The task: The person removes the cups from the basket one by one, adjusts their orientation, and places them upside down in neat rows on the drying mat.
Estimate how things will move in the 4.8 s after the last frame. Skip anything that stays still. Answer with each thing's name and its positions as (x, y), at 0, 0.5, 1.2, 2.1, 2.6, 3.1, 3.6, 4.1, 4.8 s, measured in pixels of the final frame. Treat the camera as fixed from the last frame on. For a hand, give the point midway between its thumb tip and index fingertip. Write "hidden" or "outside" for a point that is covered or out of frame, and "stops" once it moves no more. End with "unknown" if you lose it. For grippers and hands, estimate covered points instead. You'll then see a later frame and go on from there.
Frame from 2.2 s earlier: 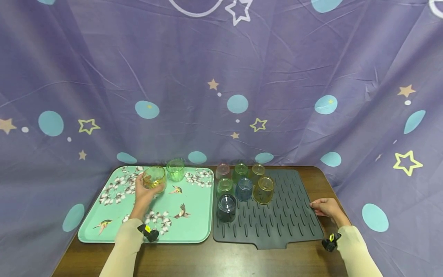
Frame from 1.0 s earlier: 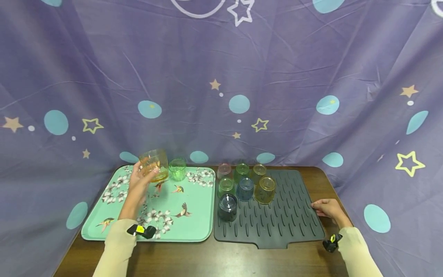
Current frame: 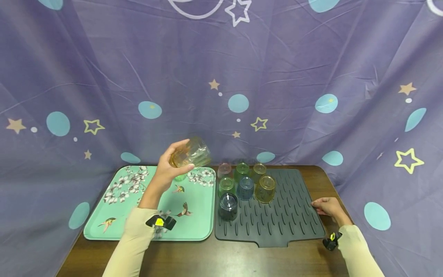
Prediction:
yellow glass cup: (192, 154) (213, 162) (245, 184) (252, 202) (251, 206) stops
left hand: (185, 153) (211, 162) (241, 184) (250, 199) (251, 202) (251, 204) (252, 205) (252, 206) (258, 184)

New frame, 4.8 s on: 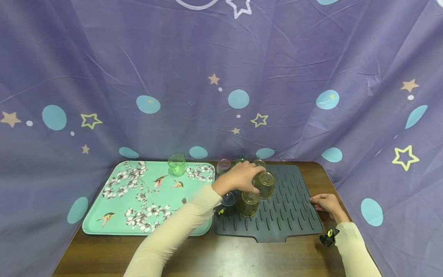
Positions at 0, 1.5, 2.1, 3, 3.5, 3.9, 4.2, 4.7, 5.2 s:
green glass cup: (177, 165) (177, 165) (176, 164) (176, 164) (183, 154) (189, 151) (192, 152) (210, 149) (252, 167)
left hand: (258, 181) (166, 158) (170, 163) (172, 163) (177, 151) (182, 148) (184, 149) (206, 146) (251, 168)

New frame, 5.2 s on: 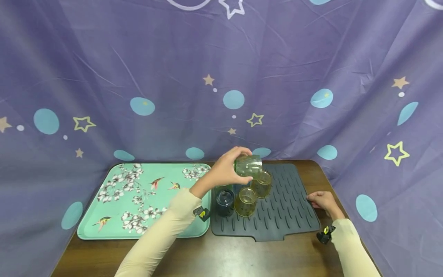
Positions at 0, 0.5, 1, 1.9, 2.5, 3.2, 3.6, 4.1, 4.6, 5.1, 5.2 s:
green glass cup: (248, 167) (269, 189) (270, 202) (270, 206) hidden hidden hidden hidden hidden hidden hidden
left hand: (247, 168) (266, 191) (268, 202) (272, 203) (274, 201) (273, 204) stops

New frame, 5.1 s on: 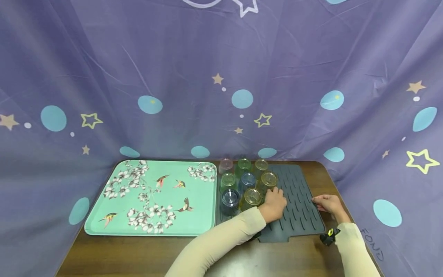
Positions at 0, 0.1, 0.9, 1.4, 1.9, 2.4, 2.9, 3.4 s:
left hand: (277, 208) (277, 207) (263, 180) (214, 149) (208, 150) (213, 157) (215, 162) (217, 166)
right hand: (308, 202) (308, 202) (312, 186) (303, 130) (252, 133) (232, 153) (228, 162) unknown

